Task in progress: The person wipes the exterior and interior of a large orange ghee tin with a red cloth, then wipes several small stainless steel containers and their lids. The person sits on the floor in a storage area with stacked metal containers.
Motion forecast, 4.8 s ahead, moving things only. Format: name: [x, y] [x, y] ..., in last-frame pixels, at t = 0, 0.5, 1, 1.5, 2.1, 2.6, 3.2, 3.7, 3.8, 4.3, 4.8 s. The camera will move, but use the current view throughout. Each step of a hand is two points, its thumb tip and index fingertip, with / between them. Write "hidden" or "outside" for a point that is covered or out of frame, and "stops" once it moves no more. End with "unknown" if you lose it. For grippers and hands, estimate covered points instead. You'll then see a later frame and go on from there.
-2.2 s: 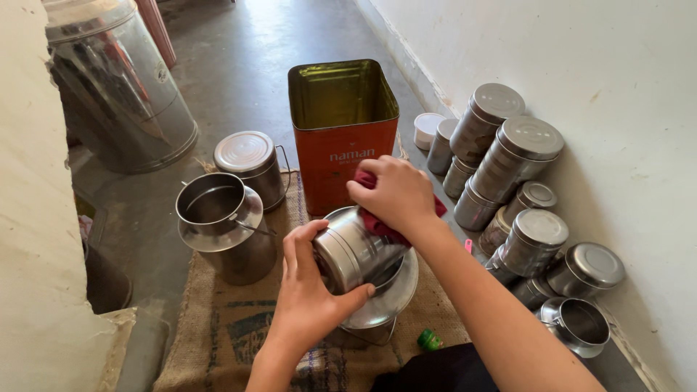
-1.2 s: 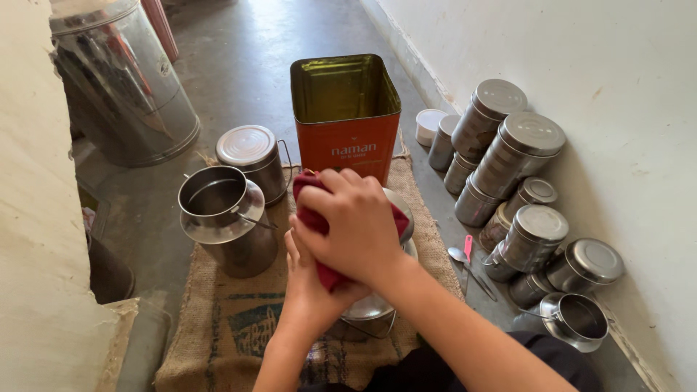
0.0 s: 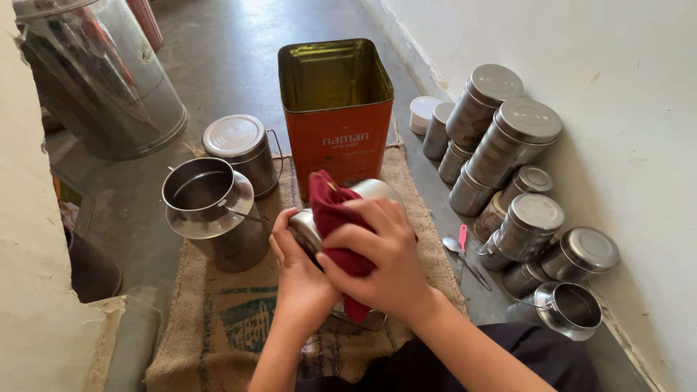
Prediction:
small steel canister with lid: [340, 221] [338, 244] [327, 238] [327, 237] [338, 241] [328, 231] [342, 254] [344, 243] [344, 238] [335, 227] [356, 194]
red cloth: [340, 223] [334, 203] [358, 218] [358, 219] [348, 205] [372, 216] [326, 216] [375, 197] [384, 198] [423, 270] [417, 162]
left hand: [350, 258]/[291, 207] [355, 277]/[291, 210] [357, 274]/[292, 213] [358, 276]/[293, 209] [366, 272]/[276, 207] [363, 275]/[271, 205] [352, 281]/[287, 208] [349, 286]/[295, 210] [350, 285]/[293, 210] [347, 263]/[276, 185] [390, 232]/[321, 144]
right hand: [322, 259]/[334, 244] [285, 194]/[301, 182] [344, 253]/[342, 223] [353, 247]/[343, 228] [303, 186]/[318, 180] [347, 237]/[357, 223] [271, 198]/[293, 190] [339, 156]/[349, 166] [359, 155]/[364, 168] [419, 232]/[409, 229] [401, 169]/[416, 111]

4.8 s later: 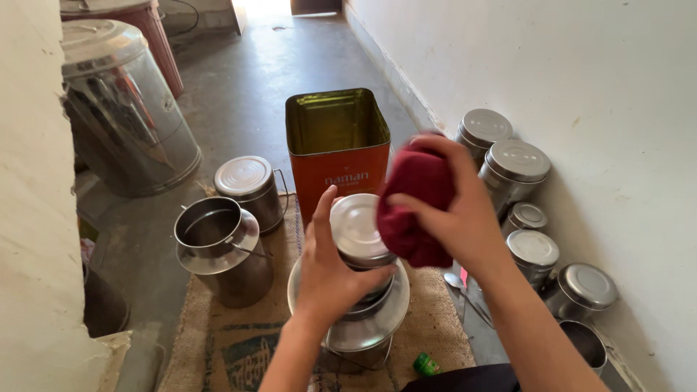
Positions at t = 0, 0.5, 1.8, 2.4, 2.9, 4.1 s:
small steel canister with lid: [362, 233] [373, 237] [376, 238] [381, 239] [380, 239] [378, 247]
red cloth: [417, 205] [334, 204] [320, 206] [359, 193] [393, 196] [305, 216]
left hand: [394, 268]/[330, 187] [402, 257]/[344, 211] [402, 266]/[354, 215] [404, 269]/[343, 209] [403, 274]/[347, 207] [399, 274]/[361, 227]
right hand: [402, 211]/[415, 159] [315, 210]/[325, 176] [308, 204]/[316, 182] [346, 185]/[337, 180] [384, 192]/[374, 176] [292, 227]/[302, 195]

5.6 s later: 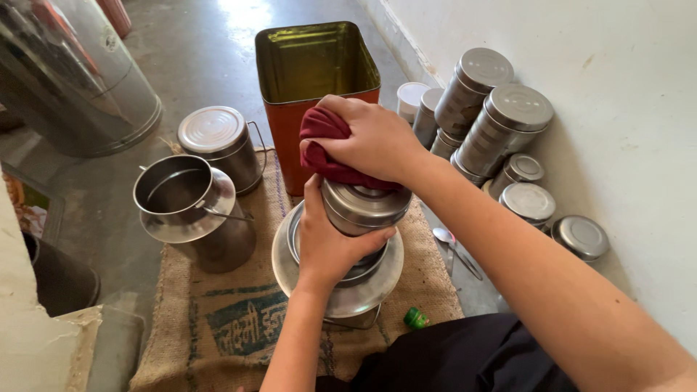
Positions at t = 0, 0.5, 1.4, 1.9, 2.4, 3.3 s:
small steel canister with lid: [366, 200] [365, 217] [371, 215] [372, 219] [375, 214] [376, 214]
red cloth: [332, 150] [363, 164] [380, 159] [378, 163] [384, 158] [386, 157]
steel spoon: [456, 252] [456, 252] [443, 233] [434, 213] [596, 215] hidden
left hand: [389, 229]/[324, 172] [399, 232]/[286, 153] [401, 215]/[355, 159] [395, 216]/[351, 164] [400, 210]/[360, 157] [401, 209]/[361, 163]
right hand: [306, 145]/[315, 113] [344, 188]/[327, 129] [442, 254]/[439, 240] [445, 222]/[439, 221] [620, 222]/[585, 218] [593, 295]/[595, 298]

